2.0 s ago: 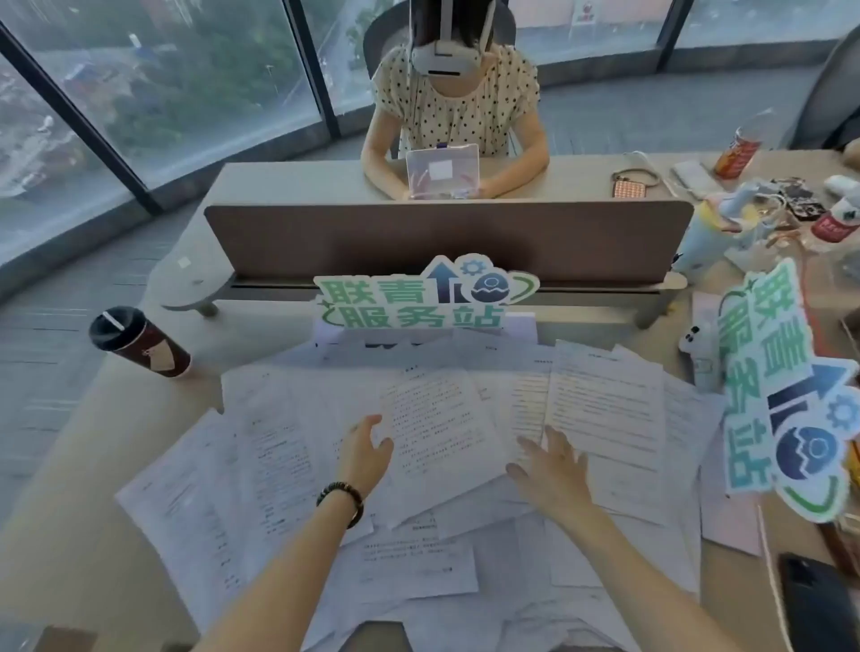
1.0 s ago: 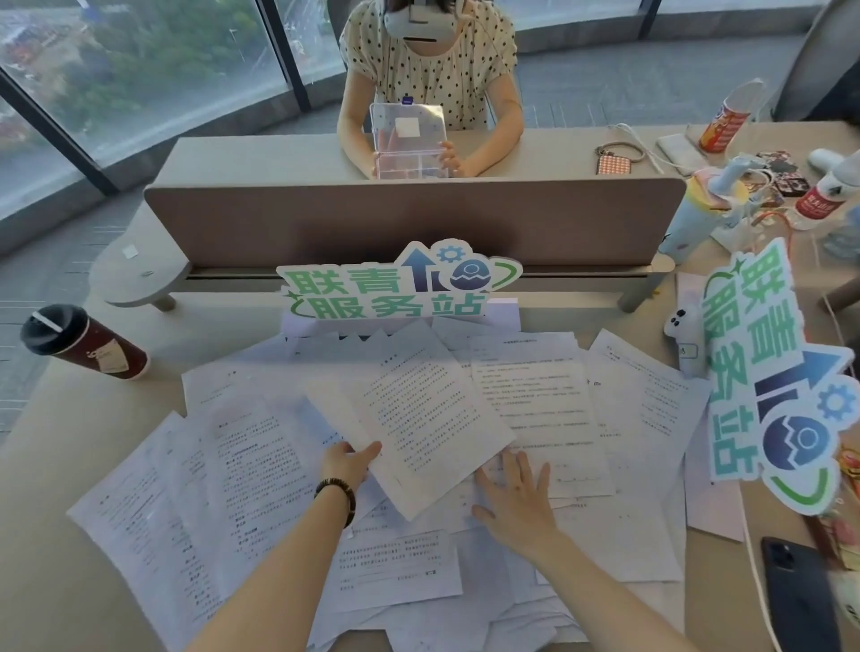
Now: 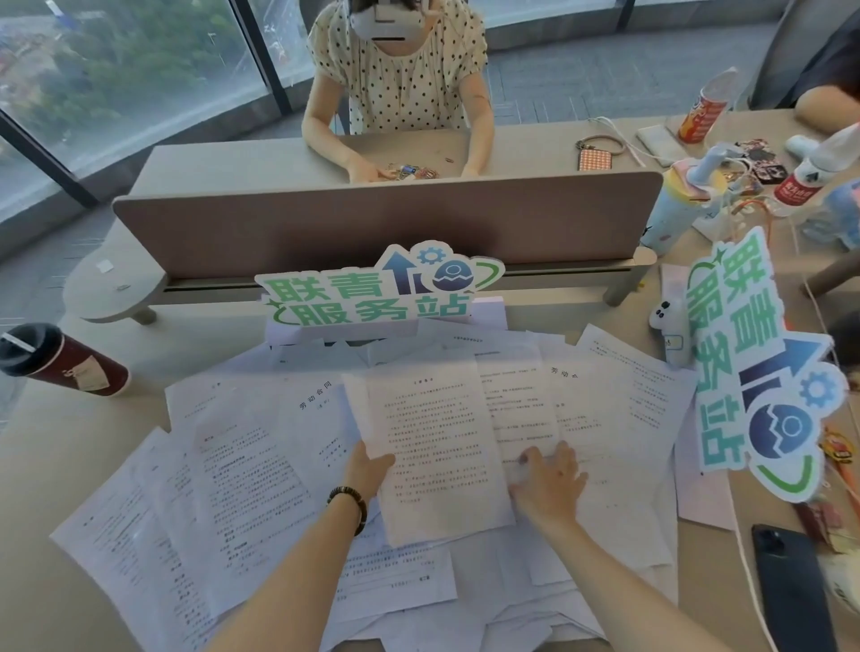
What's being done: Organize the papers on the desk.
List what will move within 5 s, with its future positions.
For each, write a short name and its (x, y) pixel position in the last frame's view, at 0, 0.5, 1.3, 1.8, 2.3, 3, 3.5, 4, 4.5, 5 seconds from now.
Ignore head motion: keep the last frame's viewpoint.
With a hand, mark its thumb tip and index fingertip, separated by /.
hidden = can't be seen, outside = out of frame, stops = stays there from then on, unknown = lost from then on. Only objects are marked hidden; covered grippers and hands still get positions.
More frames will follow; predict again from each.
stack of printed papers: (434, 444) (457, 447) (466, 453) (454, 458) (438, 464) (438, 461) (439, 454) (440, 460) (441, 465) (451, 445)
left hand: (391, 460)/(384, 448) (410, 461)/(415, 456) (360, 465)/(338, 453) (366, 457)/(363, 453) (401, 451)/(398, 448) (404, 442)/(406, 431) (405, 451)/(408, 434) (395, 461)/(399, 439) (404, 471)/(407, 454) (415, 480)/(417, 454)
right hand: (513, 484)/(521, 462) (508, 460)/(536, 428) (510, 463)/(512, 454) (505, 456)/(497, 447) (485, 465)/(483, 446) (483, 446)/(489, 425) (487, 442)/(502, 410) (494, 453)/(492, 437) (486, 461)/(486, 441) (498, 455)/(497, 444)

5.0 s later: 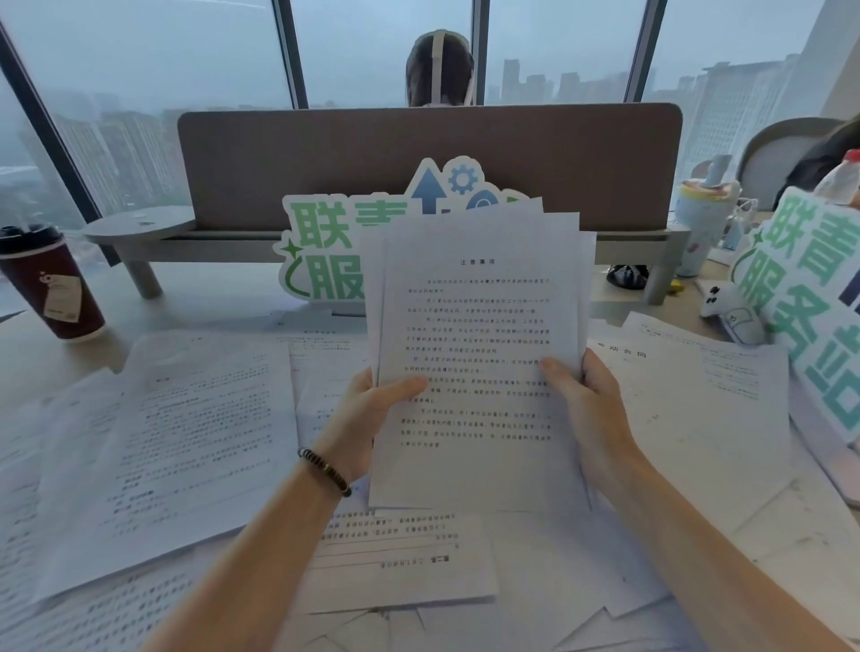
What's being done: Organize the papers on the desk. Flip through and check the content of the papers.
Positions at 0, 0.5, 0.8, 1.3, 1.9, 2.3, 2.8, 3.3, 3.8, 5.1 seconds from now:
stack of printed papers: (478, 363) (478, 366) (479, 372) (479, 317) (457, 329) (462, 317) (456, 337) (410, 418) (409, 415) (401, 420)
bunch of printed sheets: (665, 430) (665, 430) (665, 430) (665, 430) (665, 430) (665, 430) (665, 430) (565, 432) (571, 439) (561, 412)
left hand: (427, 385)/(432, 368) (424, 385)/(428, 366) (418, 372)/(431, 362) (408, 332)/(415, 318) (402, 341)/(411, 321) (406, 327)/(417, 318) (403, 351)/(412, 354) (369, 411)/(369, 416) (371, 411)/(380, 411) (366, 413)/(364, 412)
right hand: (545, 362)/(542, 353) (540, 378)/(577, 320) (551, 371)/(575, 322) (556, 345)/(593, 274) (541, 324)/(575, 266) (543, 340)/(550, 321) (551, 338)/(520, 342) (581, 405)/(595, 396) (586, 420)/(631, 405) (606, 408)/(639, 378)

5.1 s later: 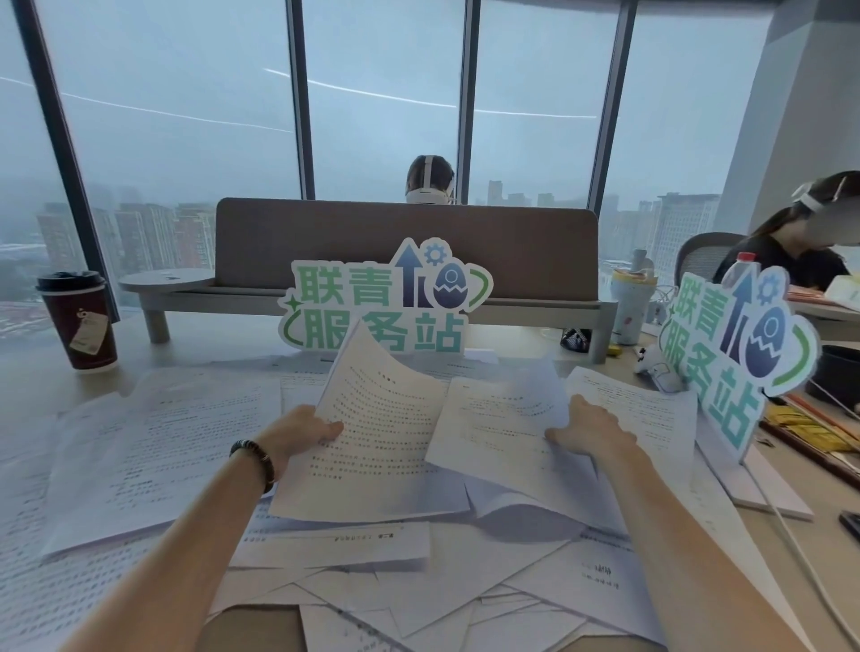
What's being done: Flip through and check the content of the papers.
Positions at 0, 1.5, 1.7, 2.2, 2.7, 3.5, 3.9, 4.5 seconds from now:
stack of printed papers: (374, 437) (370, 425) (367, 420) (370, 428) (377, 434) (401, 405) (412, 424) (409, 348)
bunch of printed sheets: (511, 437) (527, 436) (526, 422) (521, 429) (527, 375) (435, 402) hidden hidden
left hand: (344, 427)/(342, 430) (333, 417)/(339, 417) (328, 413)/(337, 412) (336, 414)/(341, 416) (339, 423)/(346, 418) (345, 378)/(359, 385) (365, 411)/(374, 399) (363, 353)/(370, 342)
right hand: (546, 431)/(574, 409) (577, 414)/(594, 415) (578, 407)/(598, 380) (552, 400)/(571, 401) (543, 331)/(549, 330) (492, 394)/(484, 388) (468, 405)/(458, 397) (465, 330)/(510, 271)

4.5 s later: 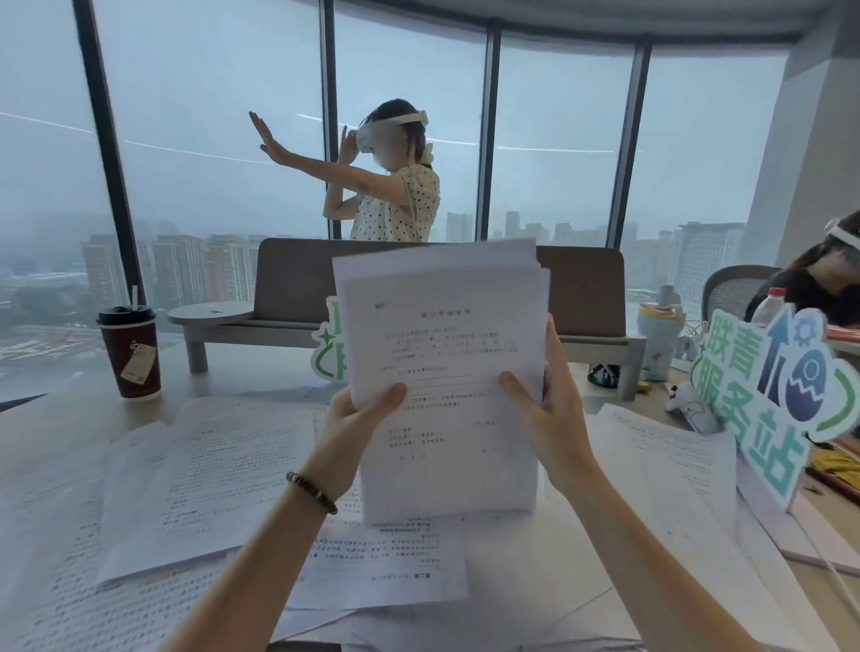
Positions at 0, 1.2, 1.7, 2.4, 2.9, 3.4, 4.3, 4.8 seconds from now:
stack of printed papers: (446, 387) (416, 472) (419, 463) (413, 462) (415, 463) (415, 461) (415, 466) (413, 470)
bunch of printed contract pages: hidden (519, 494) (521, 488) (537, 503) (530, 512) (531, 491) (536, 471) (539, 412)
left hand: (402, 391)/(408, 380) (371, 452)/(371, 466) (378, 446)/(382, 455) (371, 445)/(373, 453) (371, 446)/(375, 453) (370, 444)/(374, 451) (375, 450)/(383, 452) (374, 454)/(378, 456)
right hand: (501, 370)/(544, 313) (526, 476)/(552, 423) (528, 474)/(563, 435) (566, 482)/(553, 433) (526, 509)/(538, 424) (512, 494)/(531, 443) (536, 443)/(558, 454) (527, 365)/(535, 378)

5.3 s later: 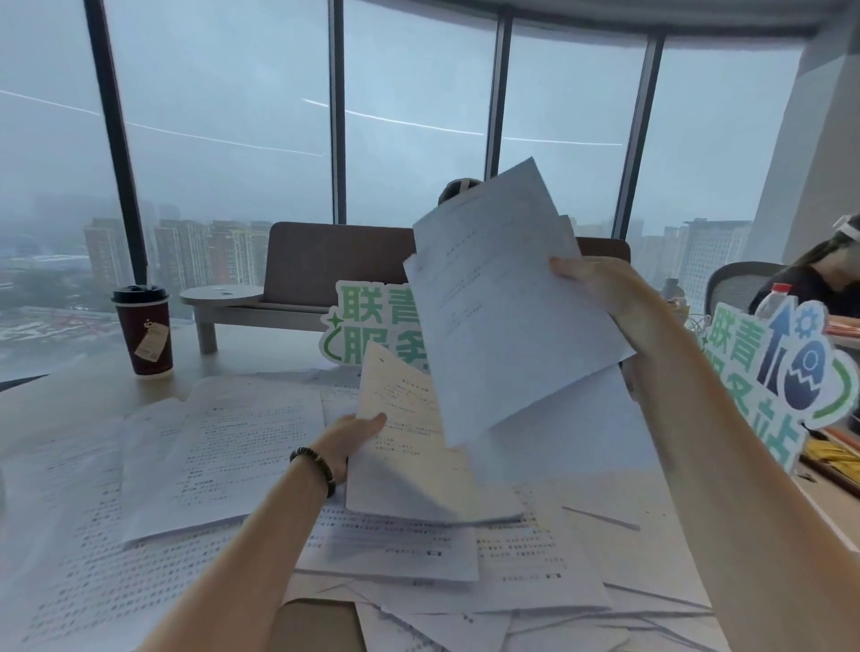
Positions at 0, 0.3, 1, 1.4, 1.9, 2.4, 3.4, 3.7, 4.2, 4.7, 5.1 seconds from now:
stack of printed papers: (414, 450) (458, 406) (455, 394) (462, 328) (458, 372) (447, 373) (428, 458) stops
bunch of printed contract pages: (517, 316) (478, 379) hidden hidden hidden hidden hidden hidden hidden hidden hidden
bunch of printed forms: hidden hidden hidden hidden hidden hidden (512, 437) (510, 438) (531, 447) stops
left hand: (386, 419)/(390, 426) (390, 377)/(405, 398) (411, 395)/(417, 382) (414, 362)/(417, 343) (416, 387)/(422, 375) (410, 387)/(419, 379) (392, 433)/(386, 445) stops
right hand: (548, 265)/(545, 274) (532, 380)/(530, 373) (517, 395)/(513, 366) (519, 355)/(536, 316) (514, 364)/(531, 331) (498, 390)/(512, 354) (528, 440)/(551, 452) (523, 444)/(538, 452) (580, 450)/(580, 446) (559, 443)/(581, 447) (558, 440)/(573, 447)

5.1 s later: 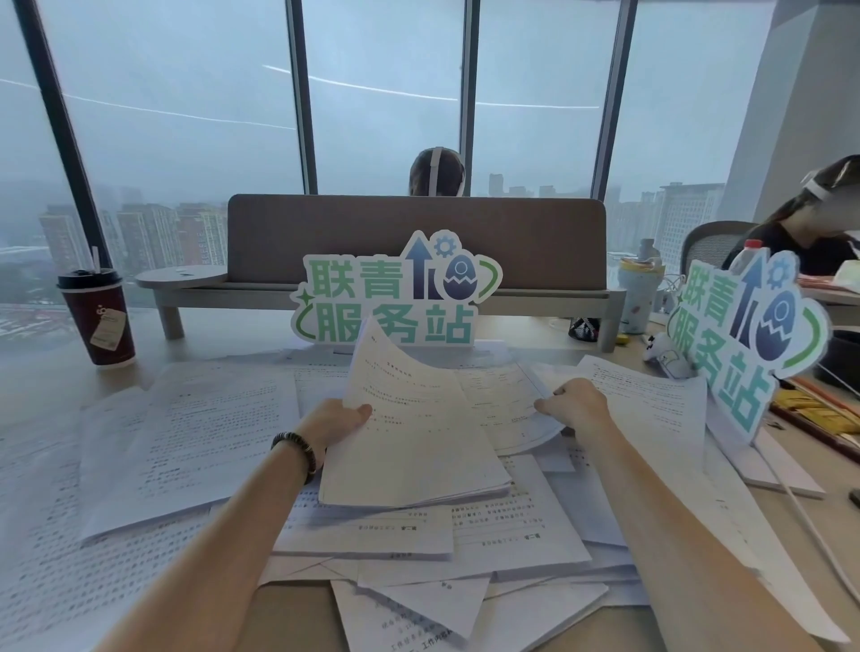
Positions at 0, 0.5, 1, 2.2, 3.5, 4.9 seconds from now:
stack of printed papers: (407, 428) (407, 427) (405, 431) (396, 389) (436, 348) (399, 414)
bunch of printed forms: (511, 410) (515, 400) (518, 367) (444, 378) hidden hidden
left hand: (369, 408)/(366, 418) (371, 406)/(365, 418) (371, 407)/(365, 417) (377, 393)/(382, 385) (379, 348)/(387, 339) (354, 401)/(353, 411)
right hand: (536, 405)/(551, 411) (527, 413)/(539, 407) (525, 344)/(526, 350) (504, 403)/(507, 398) (482, 337)/(498, 305) (489, 414)/(500, 395)

